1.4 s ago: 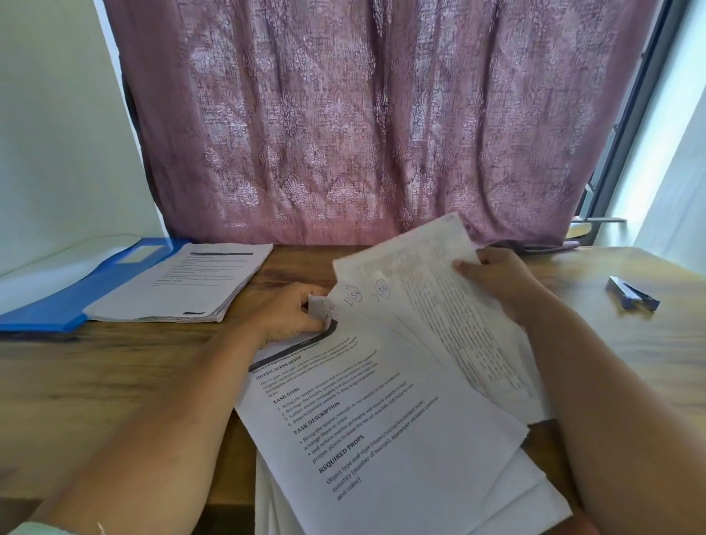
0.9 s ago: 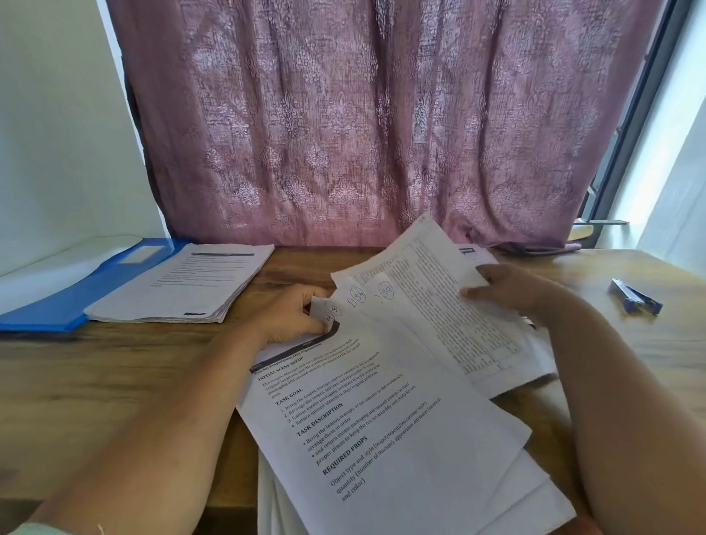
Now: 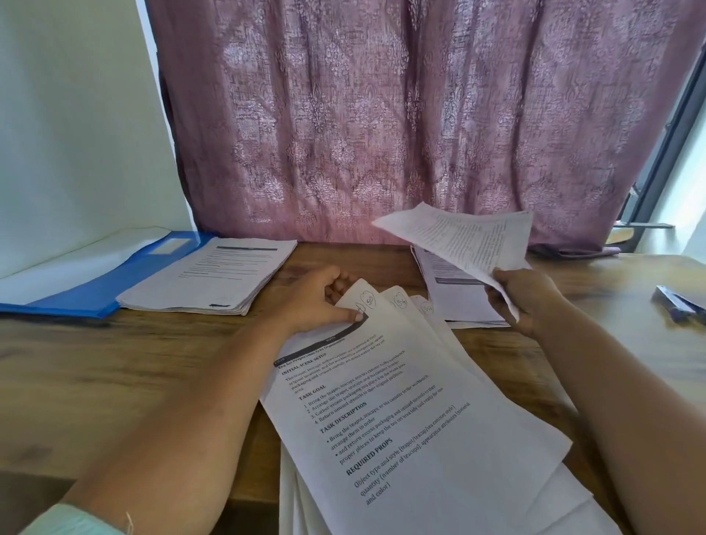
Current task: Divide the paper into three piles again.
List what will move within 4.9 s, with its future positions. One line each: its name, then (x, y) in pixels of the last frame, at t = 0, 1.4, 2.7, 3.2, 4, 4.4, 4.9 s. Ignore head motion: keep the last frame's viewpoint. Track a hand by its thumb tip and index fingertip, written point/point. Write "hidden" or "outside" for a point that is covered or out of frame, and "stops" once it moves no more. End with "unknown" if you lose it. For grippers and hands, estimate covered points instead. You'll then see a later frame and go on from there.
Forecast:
paper stack with printed task page on top: (410, 414) (393, 447) (399, 444) (403, 443) (410, 445) (400, 452) (397, 417)
left hand: (363, 320)/(357, 285) (355, 316)/(355, 305) (359, 331)/(365, 319) (361, 332)/(366, 318) (356, 329)/(366, 313) (354, 328)/(359, 328) (350, 309)/(361, 295)
right hand: (492, 276)/(487, 267) (437, 329)/(430, 356) (432, 302)/(430, 309) (420, 320)/(416, 309) (433, 271)/(429, 296) (436, 347)/(457, 343) (425, 299)/(439, 299)

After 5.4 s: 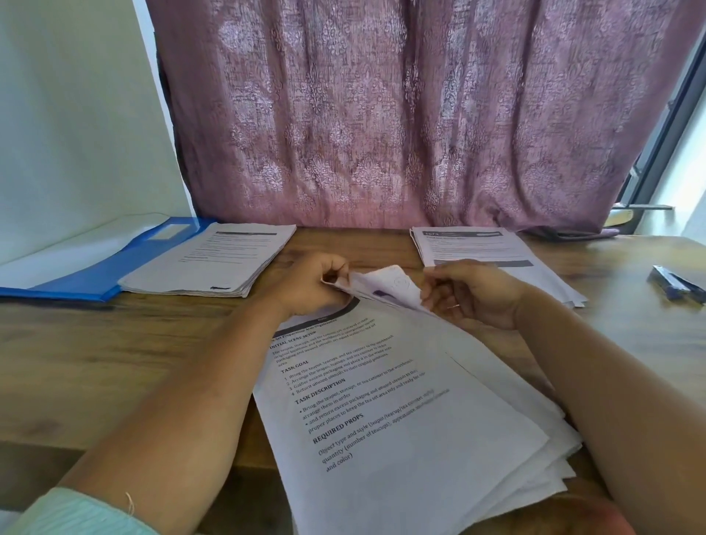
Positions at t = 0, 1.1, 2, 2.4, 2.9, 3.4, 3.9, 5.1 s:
printed paper sheet: hidden hidden hidden (450, 271) (460, 233) (483, 216) (474, 217) (467, 219)
left hand: (349, 302)/(347, 292) (348, 305)/(359, 285) (356, 295)/(365, 276) (355, 298)/(362, 280) stops
right hand: (420, 273)/(422, 291) (411, 302)/(411, 304) (431, 290)/(427, 291) (445, 275)/(453, 270) (498, 235)/(496, 239) (496, 250)/(492, 240) (488, 249)/(486, 239) (492, 251)/(491, 244)

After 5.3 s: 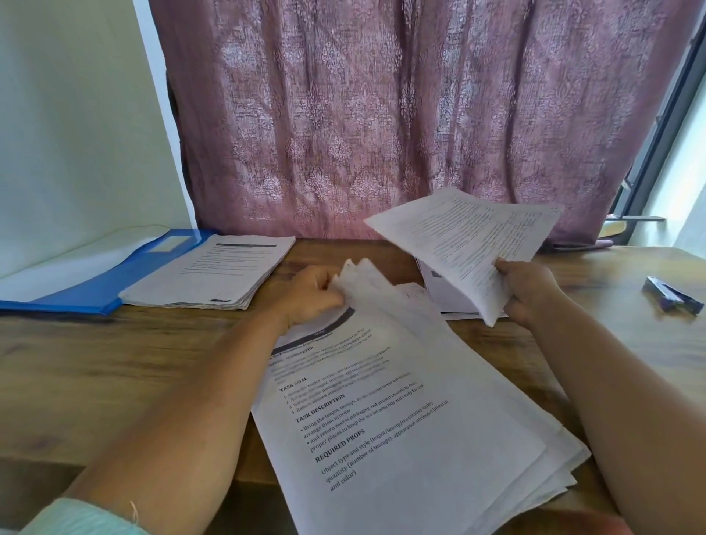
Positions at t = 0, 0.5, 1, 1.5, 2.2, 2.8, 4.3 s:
paper stack with printed task page on top: (399, 406) (380, 391) (377, 407) (377, 413) (376, 418) (379, 415) (379, 411)
printed paper sheet: (466, 240) (463, 330) hidden hidden hidden hidden hidden
left hand: (340, 302)/(354, 295) (328, 273)/(342, 261) (347, 306)/(347, 274) (342, 311)/(355, 291) (350, 320)/(348, 317) (342, 313)/(344, 310) (344, 301)/(344, 294)
right hand: (491, 264)/(492, 253) (436, 335)/(417, 321) (410, 334)/(397, 325) (408, 309)/(417, 285) (406, 323)/(413, 303) (422, 306)/(422, 304) (413, 326)/(398, 328)

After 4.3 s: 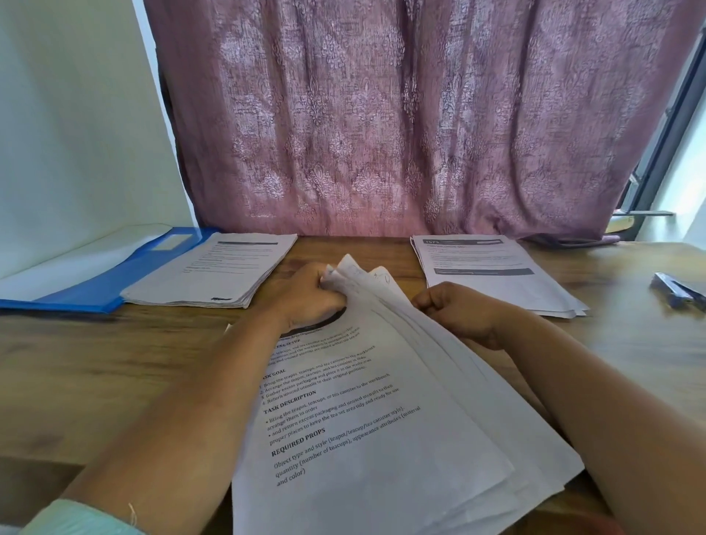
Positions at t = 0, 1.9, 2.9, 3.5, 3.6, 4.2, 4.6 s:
paper stack with printed task page on top: (381, 410) (380, 414) (381, 415) (381, 418) (381, 418) (375, 408) (340, 418)
printed paper sheet: hidden (470, 239) (465, 240) (463, 240) (464, 240) (466, 238) (429, 350)
left hand: (345, 300)/(346, 293) (349, 307)/(347, 290) (351, 318)/(341, 306) (352, 317)/(338, 306) (352, 316)/(339, 305) (326, 281)/(323, 281) (294, 249)/(300, 254)
right hand: (415, 324)/(400, 327) (479, 268)/(467, 265) (473, 267)/(466, 261) (471, 266)/(469, 260) (472, 267)/(467, 261) (477, 267)/(471, 266) (438, 296)/(434, 298)

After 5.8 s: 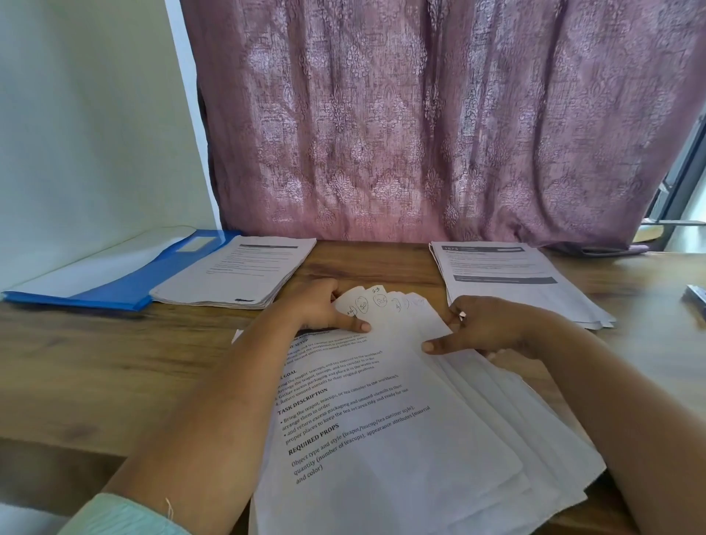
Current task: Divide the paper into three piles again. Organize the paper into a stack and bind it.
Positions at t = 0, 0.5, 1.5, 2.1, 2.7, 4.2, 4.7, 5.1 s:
paper stack with printed task page on top: (397, 417) (401, 409) (422, 229) (419, 228) (405, 216) (370, 274) stops
left hand: (371, 331)/(353, 302) (380, 313)/(360, 283) (358, 234)/(352, 220) (374, 243)/(350, 208) (356, 230)/(317, 204) (315, 302)/(322, 267) stops
right hand: (421, 348)/(446, 331) (422, 358)/(407, 336) (487, 227)/(489, 229) (462, 241)/(482, 231) (460, 245)/(478, 228) (416, 306)/(429, 286) (420, 303)/(422, 291) (418, 304)/(420, 300)

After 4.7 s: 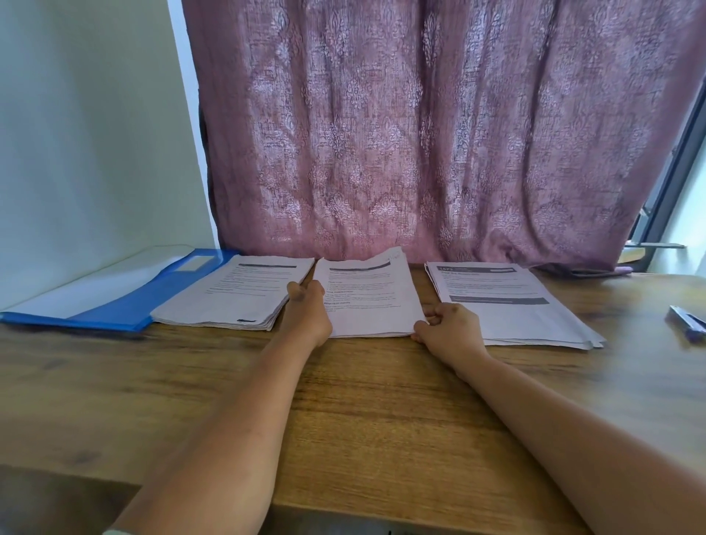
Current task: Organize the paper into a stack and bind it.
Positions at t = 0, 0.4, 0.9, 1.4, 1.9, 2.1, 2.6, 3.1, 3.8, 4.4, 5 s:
paper stack with two dark bands on top page: (503, 302) (503, 302) (503, 302) (505, 304) (510, 302) (514, 251) (415, 301) (409, 397) (411, 391) (405, 387) (404, 400)
left hand: (316, 324)/(320, 286) (317, 324)/(321, 288) (394, 293)/(378, 273) (487, 316)/(450, 312) (477, 316)/(446, 281) (466, 280)/(424, 254) (370, 310)/(358, 284) (357, 400)/(346, 356) (392, 421)/(391, 416) (399, 420)/(390, 405) (409, 313)/(407, 330)
right hand: (419, 324)/(420, 311) (417, 325)/(419, 321) (539, 266)/(547, 275) (527, 331)/(603, 298) (577, 305)/(578, 300) (589, 271)/(583, 258) (495, 312)/(496, 302) (515, 404)/(514, 396) (482, 408)/(503, 388) (477, 359)/(492, 370) (417, 341)/(400, 344)

